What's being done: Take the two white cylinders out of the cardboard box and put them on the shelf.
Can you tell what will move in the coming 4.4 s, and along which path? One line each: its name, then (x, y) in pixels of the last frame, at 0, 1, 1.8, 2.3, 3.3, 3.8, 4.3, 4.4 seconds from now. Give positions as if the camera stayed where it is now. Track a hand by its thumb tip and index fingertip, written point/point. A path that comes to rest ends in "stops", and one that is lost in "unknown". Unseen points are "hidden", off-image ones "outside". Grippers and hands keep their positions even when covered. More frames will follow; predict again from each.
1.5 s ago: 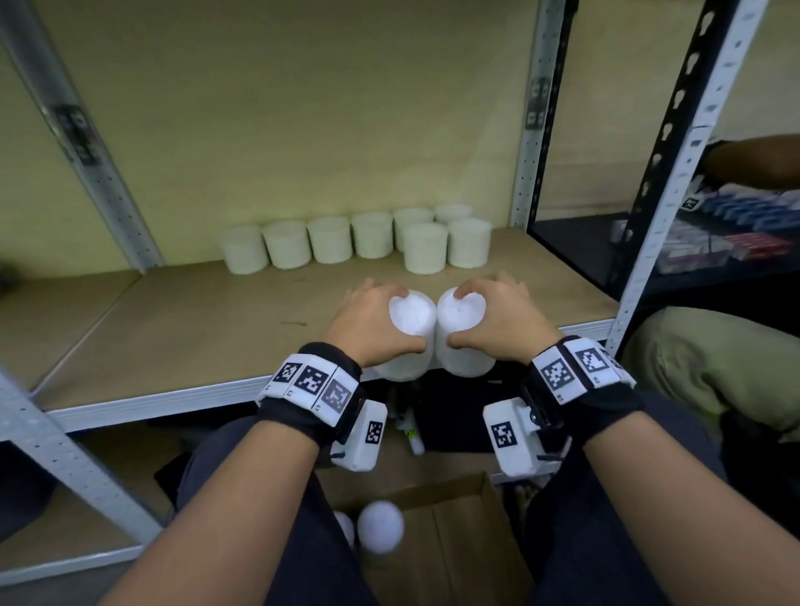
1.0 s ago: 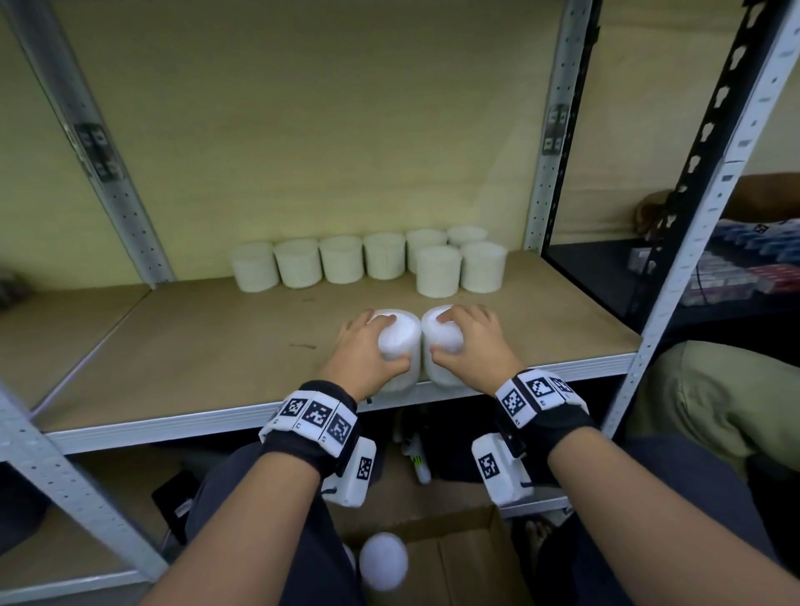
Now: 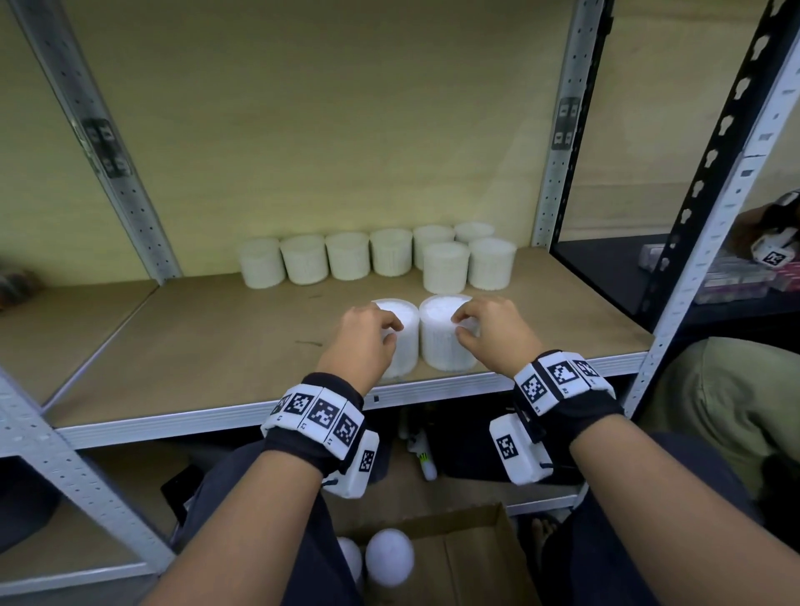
white cylindrical tub: (398, 337) (361, 286) (356, 275) stops
white cylindrical tub: (446, 332) (398, 281) (393, 270) stops
left hand: (391, 328)/(401, 324) (349, 273)/(357, 273) (348, 269)/(354, 262) (356, 325)/(351, 306) (341, 540)/(337, 511) (356, 579)/(349, 533) (353, 572)/(351, 541) (358, 578)/(352, 537)
right hand: (461, 324)/(454, 319) (404, 269)/(401, 269) (396, 268)/(396, 256) (393, 319)/(392, 303) (384, 518)/(390, 500) (374, 587)/(373, 533) (380, 563)/(385, 528) (381, 565)/(382, 532)

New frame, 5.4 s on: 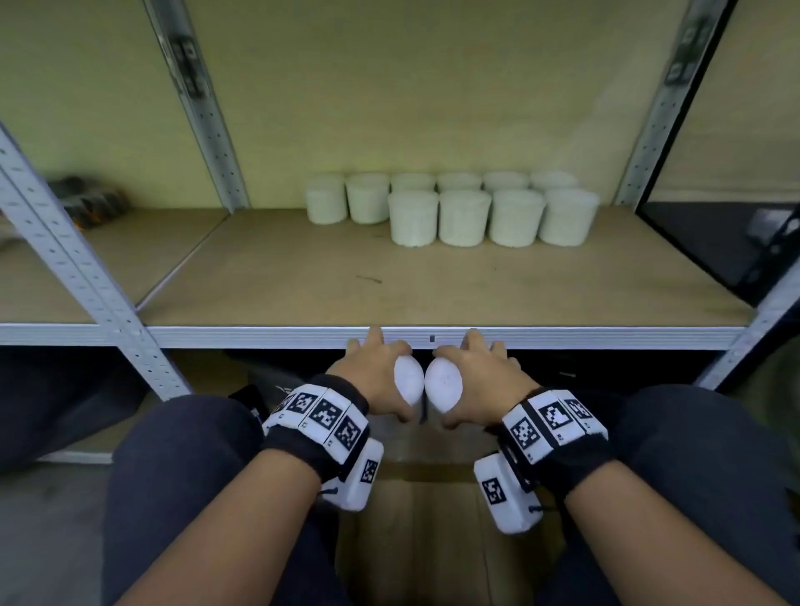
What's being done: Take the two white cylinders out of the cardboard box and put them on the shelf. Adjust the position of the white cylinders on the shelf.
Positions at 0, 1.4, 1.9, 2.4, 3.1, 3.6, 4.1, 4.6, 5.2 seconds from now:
white cylindrical tub: (402, 385) (410, 280) (388, 277) (345, 253) (321, 226) (323, 218) (311, 219) stops
white cylindrical tub: (448, 387) (462, 281) (440, 273) (391, 247) (359, 222) (359, 215) (366, 214) stops
left hand: (410, 416)/(410, 356) (408, 280)/(410, 263) (375, 268)/(389, 260) (329, 244)/(342, 239) (304, 214)/(318, 212) (310, 207)/(320, 204) (359, 189)/(354, 180) (513, 180)/(497, 173) (539, 195)/(521, 188)
right hand: (442, 424)/(433, 355) (473, 283)/(464, 264) (454, 266)/(438, 257) (405, 240)/(389, 235) (369, 210)/(356, 209) (368, 202)/(356, 199) (407, 193)/(403, 183) (554, 179)/(559, 178) (569, 184)/(581, 185)

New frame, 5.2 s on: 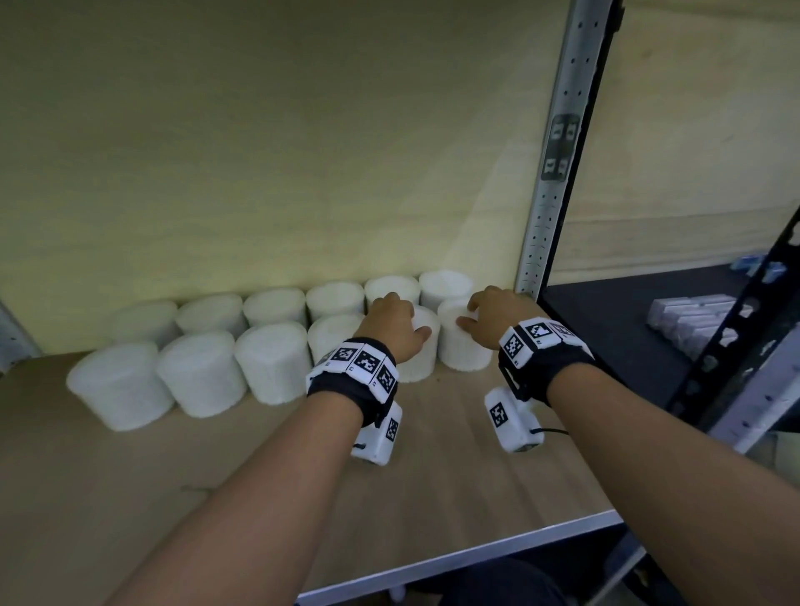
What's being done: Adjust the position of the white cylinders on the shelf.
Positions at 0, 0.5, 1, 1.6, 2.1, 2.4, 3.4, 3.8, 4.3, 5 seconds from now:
right hand: (460, 311)/(476, 304) (462, 316)/(471, 303) (480, 314)/(462, 303) (456, 314)/(468, 297) (453, 305)/(466, 295) (449, 314)/(470, 301) (445, 314)/(470, 298) (466, 323)/(451, 299) (451, 321)/(461, 297) (451, 321)/(464, 299)

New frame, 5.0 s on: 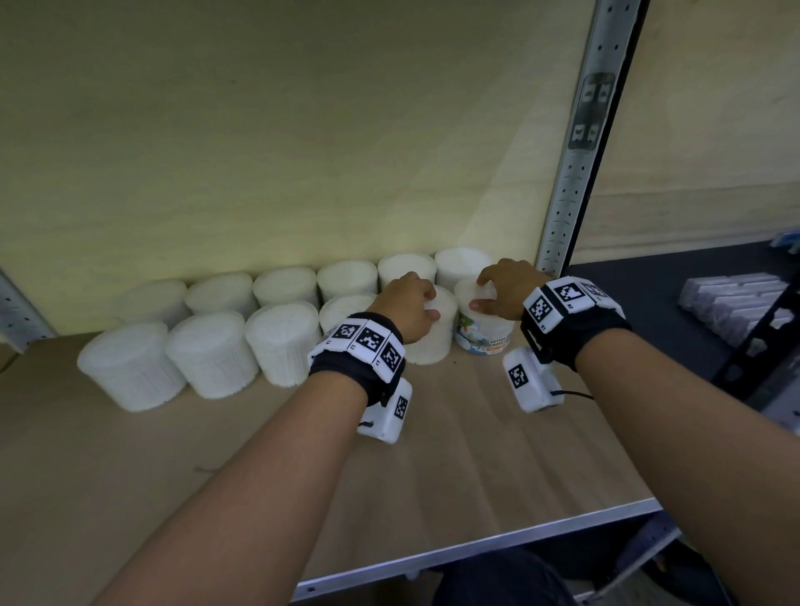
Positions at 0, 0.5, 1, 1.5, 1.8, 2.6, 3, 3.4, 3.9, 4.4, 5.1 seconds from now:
white cylindrical tub: (430, 326) (428, 326) (428, 327) (429, 327) (428, 327) (427, 327) (428, 328) (437, 349) (463, 405) (482, 446) (485, 455)
white cylindrical tub: (482, 319) (483, 318) (483, 318) (483, 319) (482, 319) (482, 319) (484, 320) (502, 344) (541, 396) (576, 444) (581, 453)
left hand: (437, 310)/(430, 292) (428, 304)/(429, 285) (432, 311)/(427, 289) (437, 293)/(424, 279) (449, 304)/(422, 287) (438, 311)/(425, 286) (440, 311)/(427, 286) (451, 336)/(435, 306) (485, 394)/(463, 355) (510, 437)/(487, 389) (517, 452)/(491, 398)
right hand: (470, 301)/(484, 278) (469, 299)/(485, 280) (471, 298)/(486, 282) (471, 298)/(486, 281) (471, 299)/(485, 280) (471, 298)/(487, 282) (472, 300)/(489, 285) (485, 317)/(501, 299) (524, 376)/(533, 343) (554, 418)/(559, 377) (560, 425)/(564, 382)

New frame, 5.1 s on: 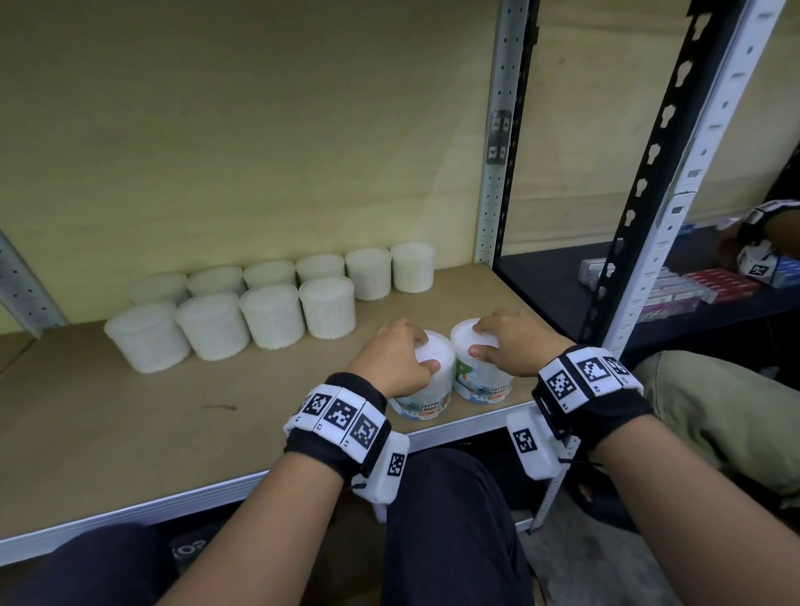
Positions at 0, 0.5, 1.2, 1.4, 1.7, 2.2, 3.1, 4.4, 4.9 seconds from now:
white cylindrical tub: (482, 362) (473, 330) stops
left hand: (437, 360)/(423, 333) (357, 318)/(359, 297) (276, 296)/(261, 285) (277, 297)/(263, 287) (277, 296)/(266, 284) stops
right hand: (468, 345)/(476, 323) (412, 306)/(416, 290) (301, 294)/(322, 280) (306, 293)/(325, 279) (306, 292)/(323, 277) (330, 292)/(309, 282) (332, 288)/(314, 278) (332, 283)/(307, 283) (308, 293)/(324, 277)

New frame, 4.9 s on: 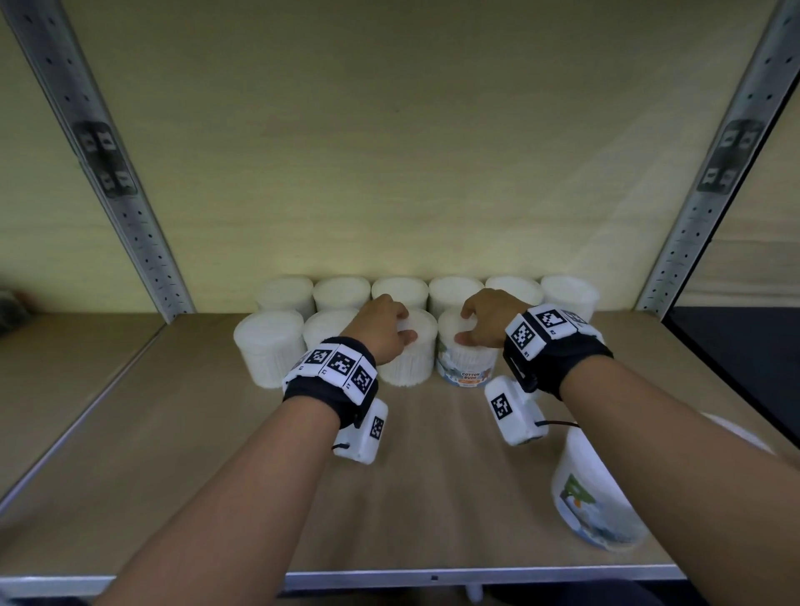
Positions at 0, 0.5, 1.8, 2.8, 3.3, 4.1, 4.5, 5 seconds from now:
white cylindrical tub: (409, 349) (408, 350) (410, 350) (408, 350) (409, 355) (407, 447) (418, 498) (425, 512)
white cylindrical tub: (466, 349) (468, 349) (466, 349) (465, 349) (465, 354) (488, 444) (511, 493) (519, 504)
left hand: (414, 330)/(403, 311) (385, 334)/(423, 317) (426, 317)/(407, 302) (417, 333)/(411, 313) (418, 338)/(413, 316) (423, 426)/(416, 392) (438, 475)/(428, 433) (443, 488)/(436, 450)
right hand: (452, 331)/(468, 311) (454, 332)/(467, 310) (455, 331)/(472, 317) (455, 332)/(471, 316) (456, 338)/(471, 321) (473, 430)/(488, 389) (498, 486)/(504, 435) (506, 498)/(508, 444)

